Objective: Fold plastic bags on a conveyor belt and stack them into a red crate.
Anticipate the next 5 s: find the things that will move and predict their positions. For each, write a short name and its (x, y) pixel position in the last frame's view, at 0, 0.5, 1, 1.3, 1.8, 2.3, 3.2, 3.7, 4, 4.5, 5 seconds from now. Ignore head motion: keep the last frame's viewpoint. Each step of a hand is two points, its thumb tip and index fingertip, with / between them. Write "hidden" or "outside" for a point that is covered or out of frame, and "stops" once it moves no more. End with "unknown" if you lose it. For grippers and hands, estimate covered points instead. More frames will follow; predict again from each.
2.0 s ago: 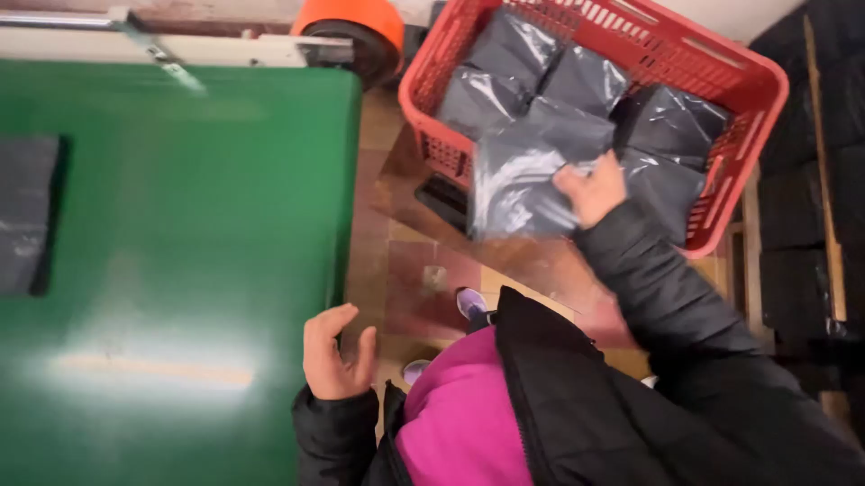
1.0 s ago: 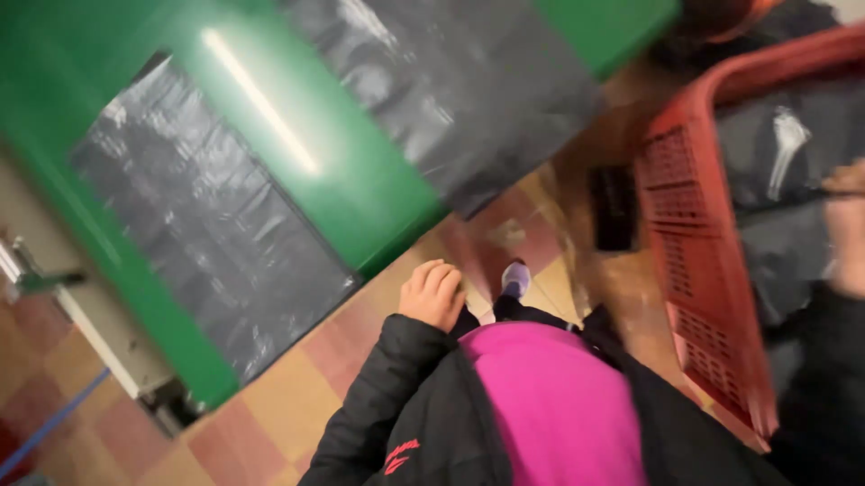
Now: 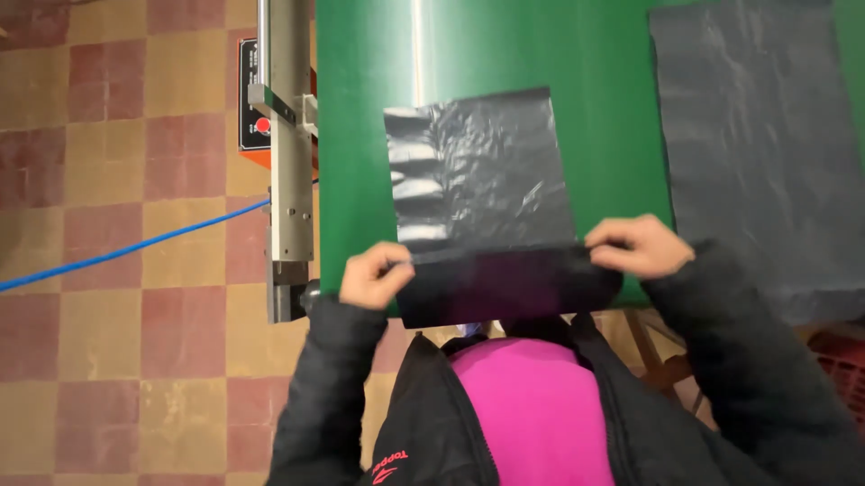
dark gray plastic bag: (484, 209) (488, 181) (488, 165) (471, 198) (477, 224) (525, 230) (535, 215) stops
dark gray plastic bag: (760, 155) (760, 155) (760, 155) (760, 155) (760, 155) (760, 155) (717, 183) (718, 166) (674, 162) (693, 158) (704, 185)
left hand: (408, 269)/(406, 262) (392, 124)/(388, 123) (442, 147)/(444, 143) (365, 193)/(417, 184) (419, 274)/(417, 258) (474, 214)/(476, 222) (725, 299)/(748, 290) (731, 103)/(728, 98) (637, 84)/(625, 83) (727, 129)/(712, 122) (644, 140)/(652, 150)
right hand: (595, 256)/(590, 247) (534, 96)/(537, 93) (521, 109)/(524, 96) (542, 210)/(534, 203) (510, 267)/(491, 239) (535, 265)/(530, 253) (695, 340)/(695, 318) outside (812, 99)/(835, 81) (787, 75)/(793, 63) (839, 205)/(833, 193)

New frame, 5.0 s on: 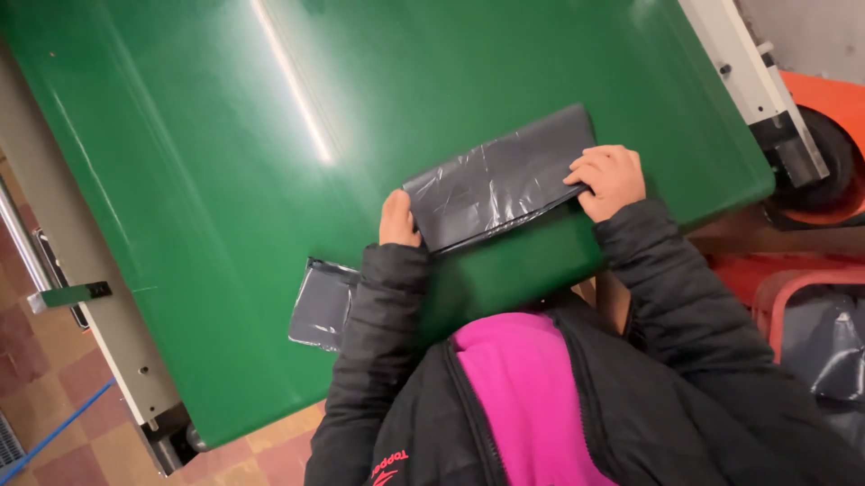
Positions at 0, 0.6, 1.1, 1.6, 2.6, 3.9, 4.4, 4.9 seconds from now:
dark gray plastic bag: (324, 306) (324, 306) (324, 306) (324, 306) (480, 320) outside outside hidden
dark gray plastic bag: (500, 182) (515, 185) (555, 181) (577, 169) (500, 304) outside outside hidden
left hand: (394, 191)/(424, 182) (485, 251)/(479, 250) (524, 165)/(505, 168) (533, 160)/(518, 153) (478, 297)/(456, 269) outside outside (397, 428)/(380, 409)
right hand: (585, 186)/(570, 180) (500, 259)/(485, 238) (580, 204)/(576, 203) (598, 185)/(598, 192) (500, 334)/(531, 319) outside outside outside/(422, 478)

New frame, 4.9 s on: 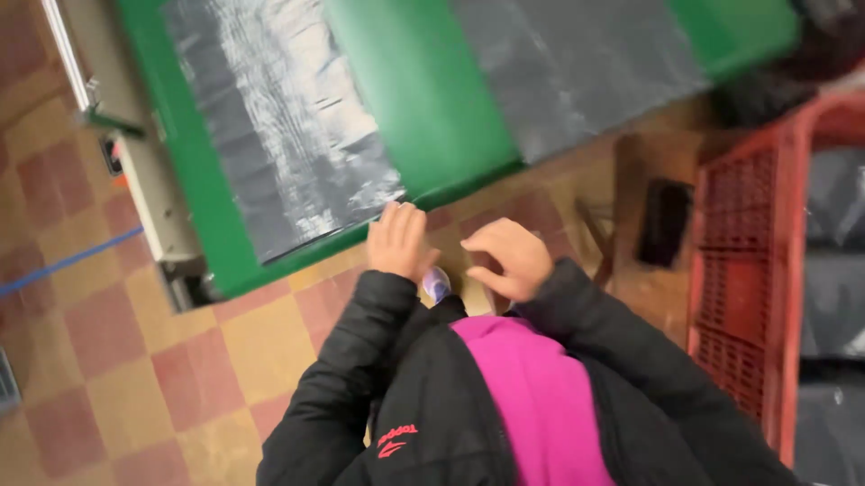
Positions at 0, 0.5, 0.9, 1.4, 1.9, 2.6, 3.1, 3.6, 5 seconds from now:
dark gray plastic bag: (281, 108) (261, 97) (287, 108) (334, 94) (312, 74) (290, 110) (352, 125) (360, 120) (343, 101)
dark gray plastic bag: (581, 65) (581, 65) (581, 65) (581, 65) (581, 65) (581, 65) (581, 65) (581, 65) (516, 22)
left hand: (433, 250)/(422, 211) (311, 230)/(299, 220) (268, 239)/(268, 225) (243, 56)/(232, 54) (295, 65)/(279, 52) (260, 174)/(235, 148) (316, 121)/(333, 139) (324, 108)/(303, 105) outside
right hand: (472, 271)/(469, 243) (375, 203)/(356, 183) (405, 161)/(397, 157) outside outside (357, 128)/(340, 116) (364, 182)/(350, 169) (408, 150)/(399, 160) outside

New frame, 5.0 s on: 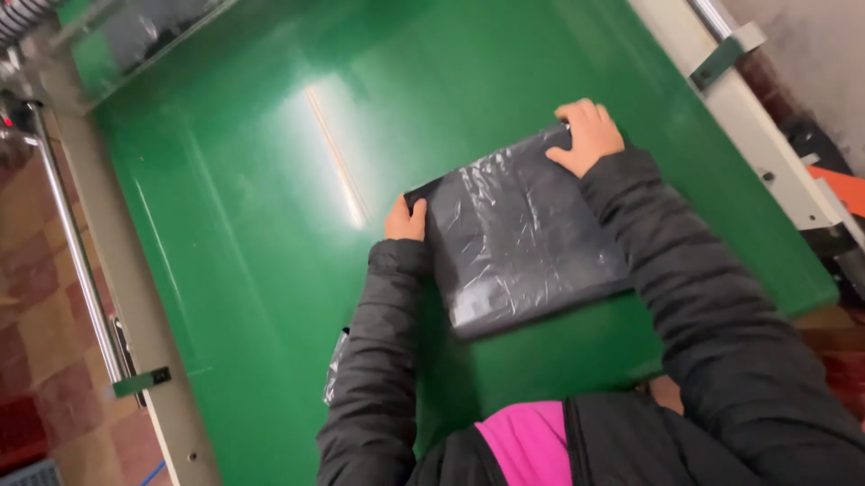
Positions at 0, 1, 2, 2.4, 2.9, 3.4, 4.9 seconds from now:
dark gray plastic bag: (335, 367) (335, 367) (335, 367) (335, 367) (378, 379) (402, 379) hidden
dark gray plastic bag: (520, 232) (520, 251) (577, 259) (518, 285) (432, 314) (422, 322) outside
left hand: (422, 200)/(415, 194) (481, 340)/(459, 310) (528, 261)/(511, 256) (422, 374)/(414, 368) (355, 361)/(331, 351) (395, 345)/(377, 334) (547, 485)/(527, 483)
right hand: (550, 151)/(560, 114) (594, 302)/(583, 288) (597, 286)/(586, 282) (502, 343)/(500, 326) (390, 379)/(399, 350) (416, 395)/(446, 352) (832, 436)/(864, 423)

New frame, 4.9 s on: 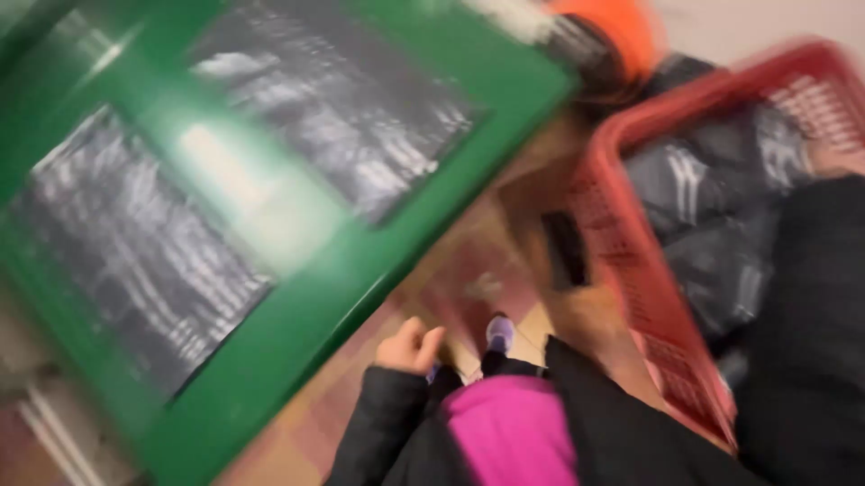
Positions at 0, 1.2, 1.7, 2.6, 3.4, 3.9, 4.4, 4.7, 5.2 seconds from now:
dark gray plastic bag: (135, 250) (137, 342) (123, 330) (233, 283) (219, 304) (228, 330) (272, 300) (294, 281) (250, 295)
left hand: (431, 325)/(418, 333) (239, 424)/(222, 429) (211, 427)/(198, 425) (120, 301)/(111, 304) (116, 338)/(159, 300) (177, 407)/(133, 405) (230, 369)/(242, 364) (223, 309)/(234, 309) (270, 302)/(235, 282)
right hand: (621, 185)/(636, 165) (280, 380)/(256, 370) (260, 369)/(240, 348) (186, 212)/(183, 204) (166, 270)/(149, 267) (261, 325)/(245, 326) (277, 379)/(255, 380) (300, 293)/(295, 288) (417, 308)/(412, 311)

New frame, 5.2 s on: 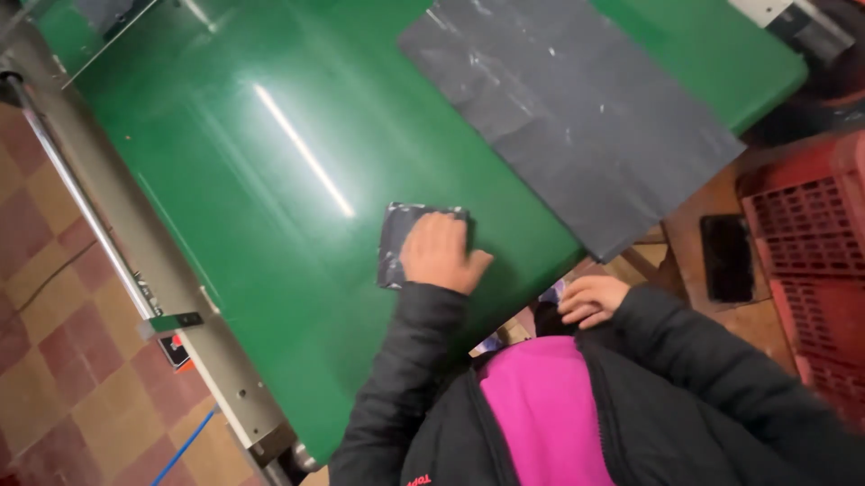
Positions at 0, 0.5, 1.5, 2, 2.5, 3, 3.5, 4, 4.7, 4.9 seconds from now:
dark gray plastic bag: (422, 244) (413, 248) (413, 248) (413, 248) (413, 248) (413, 248) (413, 248) (440, 251) (604, 305) (696, 275)
dark gray plastic bag: (568, 108) (578, 108) (534, 100) (547, 126) (560, 126) (607, 126) (633, 119) (438, 240) (615, 301) (724, 271)
left hand: (486, 252)/(462, 222) (622, 230)/(620, 209) (488, 78)/(469, 58) (429, 161)/(471, 147) (520, 195)/(522, 188) (560, 103)/(565, 132) (612, 101)/(592, 105) (409, 239)/(380, 239) (591, 306)/(604, 295) (695, 290)/(695, 263)
right hand: (578, 293)/(567, 296) (699, 193)/(712, 178) (533, 34)/(531, 21) (624, 113)/(612, 107) (618, 142)/(602, 124) (633, 158)/(619, 155) (653, 138)/(645, 136) (457, 240)/(455, 215) (623, 308)/(607, 274) (757, 296)/(775, 291)

